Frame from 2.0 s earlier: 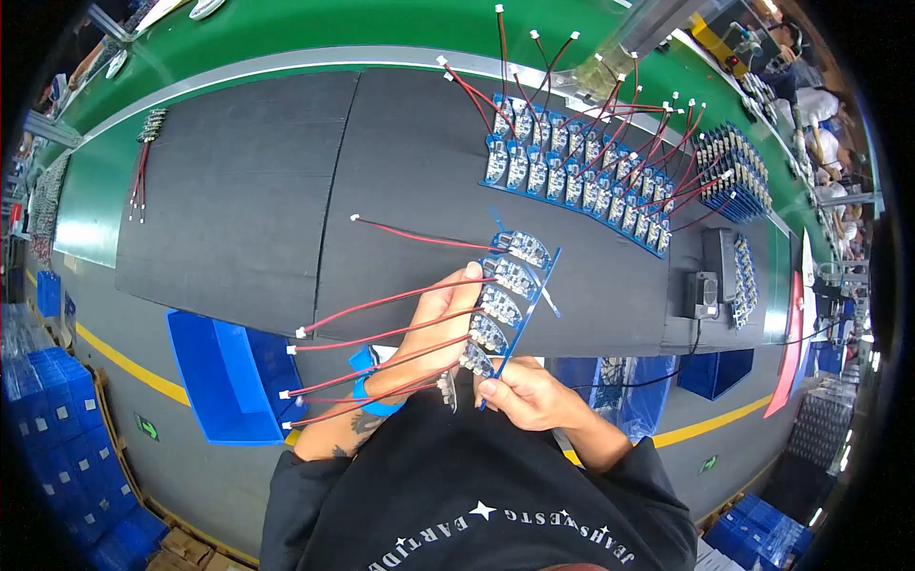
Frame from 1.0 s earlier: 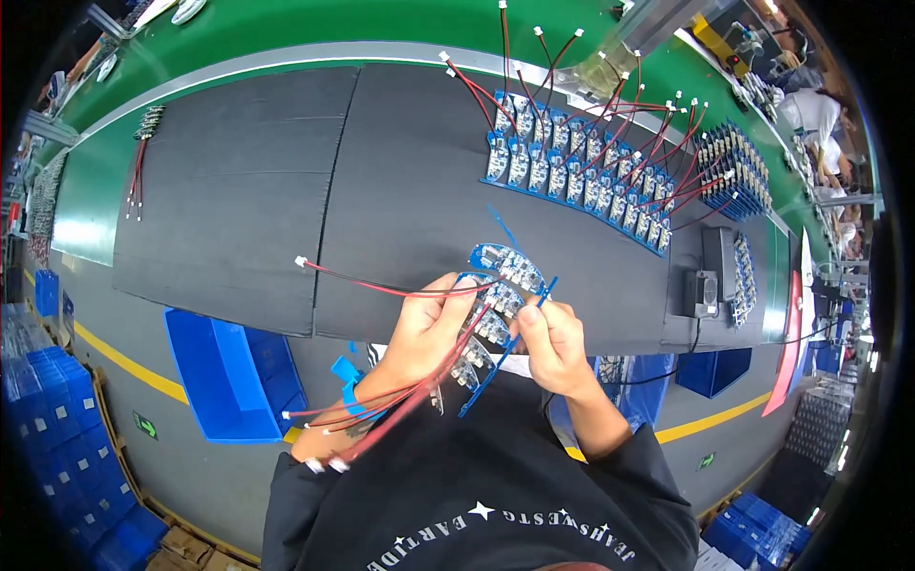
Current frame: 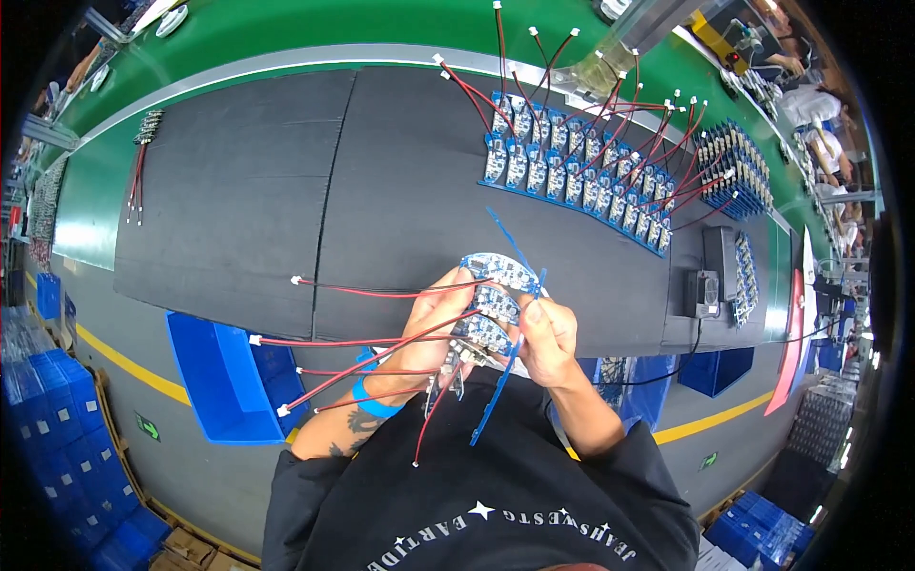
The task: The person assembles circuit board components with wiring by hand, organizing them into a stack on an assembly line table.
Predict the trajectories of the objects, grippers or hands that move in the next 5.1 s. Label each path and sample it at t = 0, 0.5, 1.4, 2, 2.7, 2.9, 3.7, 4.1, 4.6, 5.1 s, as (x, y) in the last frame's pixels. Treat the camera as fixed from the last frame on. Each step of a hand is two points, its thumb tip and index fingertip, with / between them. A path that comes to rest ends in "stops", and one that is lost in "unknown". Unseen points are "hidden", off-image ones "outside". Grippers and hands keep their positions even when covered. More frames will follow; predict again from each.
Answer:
bunch of wired circuit boards: (483, 317) (460, 323) (456, 330) (433, 283) (429, 202) (434, 201) (425, 226) (422, 228) (436, 242) (407, 245)
thin blue edge strip: (509, 364) (494, 358) (509, 370) (532, 330) (514, 283) stops
left hand: (465, 273)/(494, 287) (423, 281)/(455, 294) (440, 281)/(464, 306) (411, 246)/(439, 245) (427, 177)/(434, 169) (438, 194)/(435, 176) (406, 196)/(389, 209) (413, 201)/(396, 215) (406, 240)/(375, 224) (373, 283)/(367, 279)
right hand: (532, 307)/(511, 343) (489, 336)/(480, 358) (504, 300)/(507, 329) (537, 245)/(545, 278) (498, 203)/(498, 150) (467, 214)/(452, 169) (461, 238)/(472, 211) (438, 238)/(448, 217) (461, 260)/(474, 241) (425, 267)/(435, 247)

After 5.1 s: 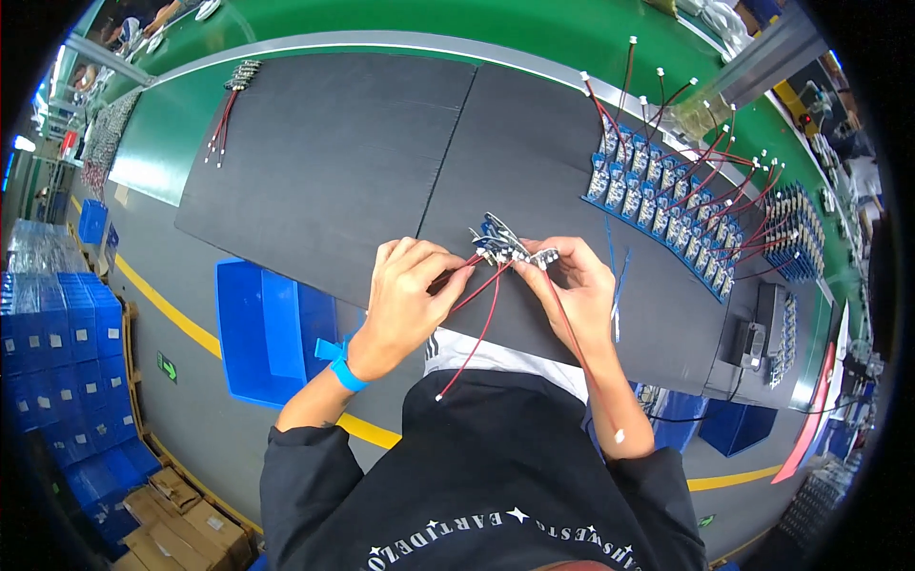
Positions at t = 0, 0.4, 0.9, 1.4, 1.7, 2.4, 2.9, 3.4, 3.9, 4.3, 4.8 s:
bunch of wired circuit boards: (505, 244) (484, 268) (508, 262) (487, 257) (487, 260) (480, 264) (472, 266) (474, 269) (446, 299) (388, 282) (174, 127)
left hand: (463, 274)/(458, 269) (444, 283)/(439, 278) (456, 282)/(452, 276) (445, 298)/(433, 273) (449, 307)/(443, 279) (386, 282)/(389, 270) (444, 307)/(436, 296) (453, 301)/(448, 293) (428, 332)/(422, 322) (367, 322)/(359, 310) (223, 132)/(220, 133)
right hand: (519, 268)/(531, 250) (498, 292)/(512, 276) (550, 289)/(568, 277) (492, 287)/(506, 274) (490, 292)/(503, 280) (470, 306)/(470, 280) (494, 302)/(488, 270) (503, 273)/(503, 247) (479, 296)/(473, 281) (422, 274)/(410, 256) (265, 100)/(251, 89)

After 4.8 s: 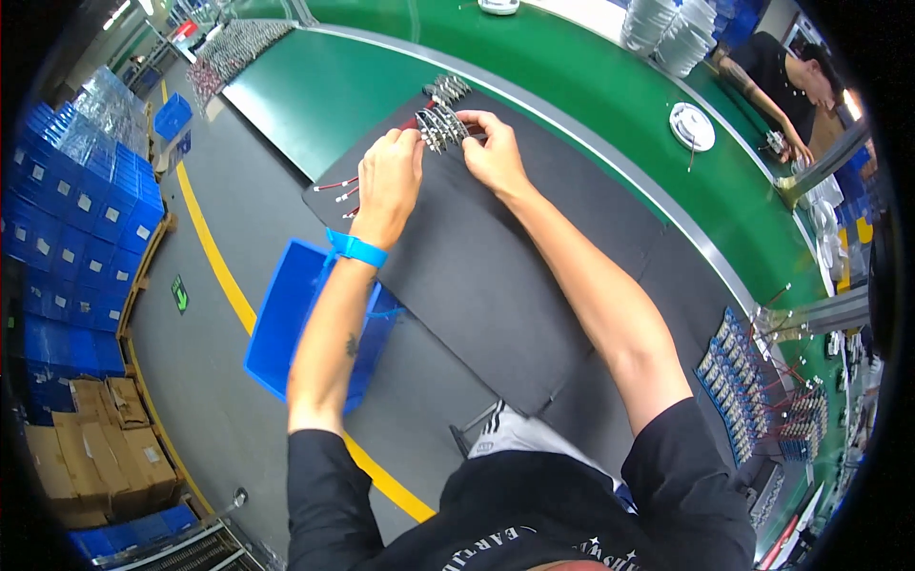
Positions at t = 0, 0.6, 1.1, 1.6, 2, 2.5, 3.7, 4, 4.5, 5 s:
bunch of wired circuit boards: (440, 127) (423, 106) (432, 108) (427, 115) stops
row of blue circuit boards with red wires: (746, 357) (746, 357) (746, 357) (746, 357) (746, 357) (738, 359) (644, 423) (646, 428) (641, 434) (615, 402)
row of blue circuit boards with red wires: (721, 388) (721, 388) (721, 388) (721, 388) (721, 388) (719, 392) (685, 447) (691, 451) (693, 459) (721, 462)
thin blue edge strip: hidden hidden hidden hidden hidden hidden hidden hidden (640, 377) (591, 364)
left hand: (422, 143)/(418, 141) (406, 130)/(401, 129) (394, 130)/(388, 130) (365, 101)/(362, 92) (521, 208)/(528, 194) (595, 360)/(613, 327) (636, 373)/(640, 395) (645, 386)/(651, 404) (644, 376)/(647, 401) (600, 351)/(612, 358)
right hand: (469, 135)/(458, 113) (446, 123)/(449, 118) (447, 129)/(447, 123) (653, 413)/(659, 405) (691, 459)/(697, 453) (658, 407)/(680, 389) (699, 425)/(675, 415) (697, 433)/(678, 421) (712, 431)/(695, 423) (756, 530)/(763, 516)

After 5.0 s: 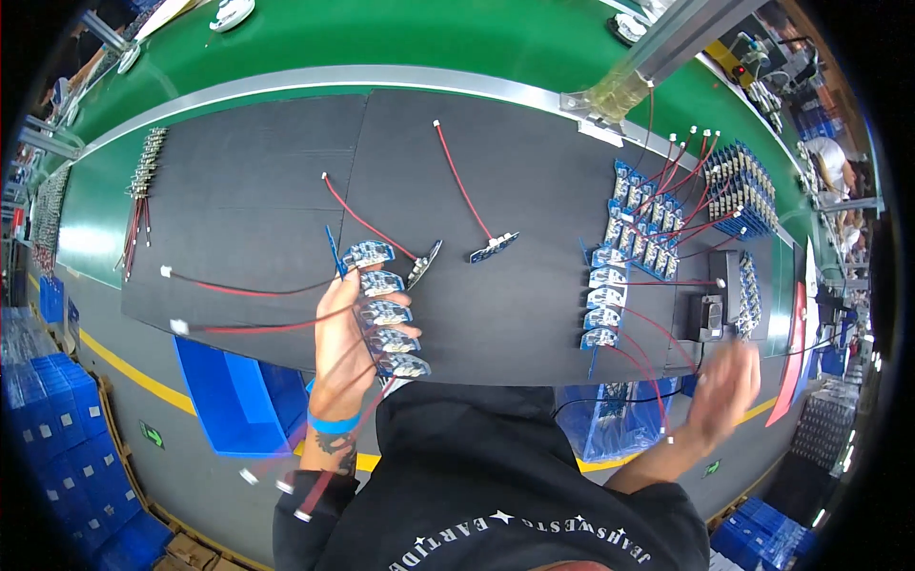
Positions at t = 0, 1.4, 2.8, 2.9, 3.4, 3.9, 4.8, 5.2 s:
row of blue circuit boards with red wires: (386, 311) (320, 359) (328, 364) (346, 361) (393, 383) (332, 387) (399, 393) (329, 377)
thin blue edge strip: (347, 285) (280, 336) (285, 334) (304, 332) (389, 333) (306, 330) (385, 333) (292, 311)
single circuit board with red wire: (493, 247) (526, 233) (435, 266) (431, 273) stops
left hand: (344, 268)/(375, 262) (279, 331)/(292, 314) (286, 333)/(301, 320) (312, 327)/(335, 315) (391, 344)/(413, 354) (306, 338)/(330, 357) (370, 365)/(388, 380) (286, 333)/(318, 351)
right hand: (739, 357)/(738, 335) (518, 247)/(533, 223) (457, 281)/(458, 271) (459, 286)/(458, 276) (439, 337)/(428, 323) (444, 315)/(439, 302) (434, 361)/(421, 348) (460, 313)/(455, 298)

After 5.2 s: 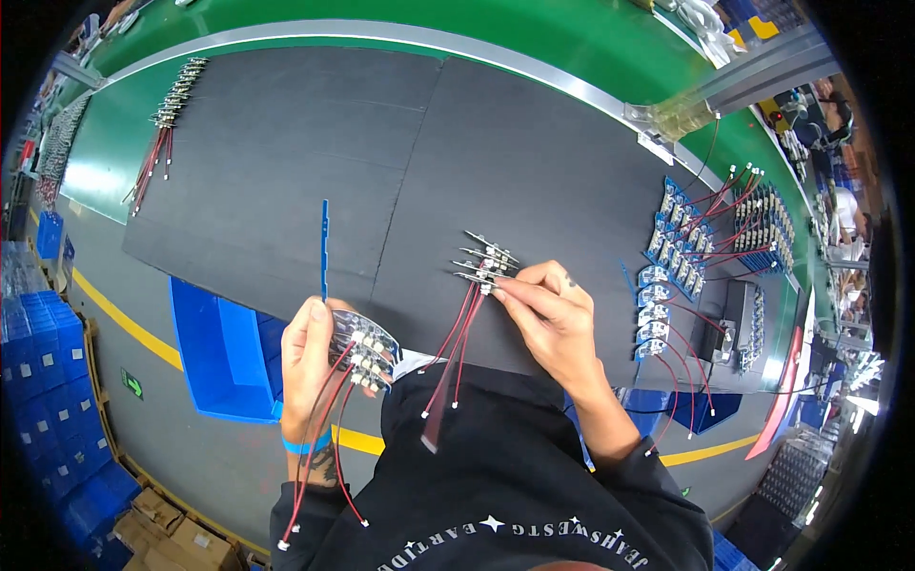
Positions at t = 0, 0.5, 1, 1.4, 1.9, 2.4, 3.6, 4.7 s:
row of blue circuit boards with red wires: (365, 350) (453, 371) (484, 266) (479, 271) (479, 271) (479, 271) (479, 271) (475, 280)
thin blue edge strip: (325, 271) (464, 294) (296, 258) (452, 291) (347, 272) (452, 268) (566, 261) (581, 243)
left hand: (314, 296)/(347, 320) (435, 349)/(459, 361) (293, 315)/(335, 332) (428, 355)/(454, 332) (344, 355)/(380, 394) (443, 358)/(453, 358) (488, 371)/(450, 372) (464, 334)/(453, 328)
right hand: (502, 299)/(502, 282) (491, 354)/(481, 332) (495, 313)/(492, 297) (485, 375)/(478, 352) (495, 335)/(496, 326) (484, 381)/(477, 359) (545, 281)/(545, 263) (499, 329)/(504, 318)

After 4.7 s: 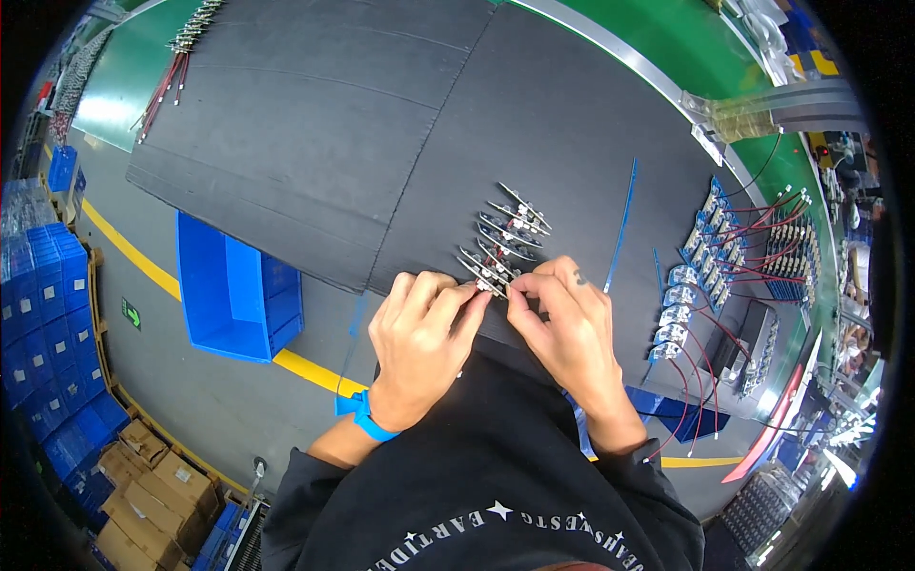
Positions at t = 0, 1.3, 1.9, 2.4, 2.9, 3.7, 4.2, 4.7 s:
row of blue circuit boards with red wires: (505, 243) (400, 240) (174, 88) (184, 69) (182, 75) (167, 63) stops
row of blue circuit boards with red wires: (675, 314) (675, 314) (675, 314) (675, 314) (675, 314) (675, 314) (698, 322) (529, 262)
single circuit board with red wire: (516, 221) (429, 213) hidden hidden hidden hidden hidden hidden
single circuit board with red wire: (525, 207) (441, 199) hidden hidden hidden hidden hidden hidden
left hand: (479, 298)/(469, 290) (378, 287)/(370, 280) (169, 124)/(164, 121) (173, 101)/(169, 104) (171, 108)/(166, 119) (197, 151)/(209, 100) (583, 376)/(600, 330) (518, 290)/(518, 231)
right hand: (517, 300)/(526, 289) (456, 225)/(448, 198) (192, 64)/(196, 58) (204, 48)/(210, 37) (212, 65)/(212, 61) (649, 386)/(679, 389) (691, 363)/(674, 345) (544, 331)/(552, 331)

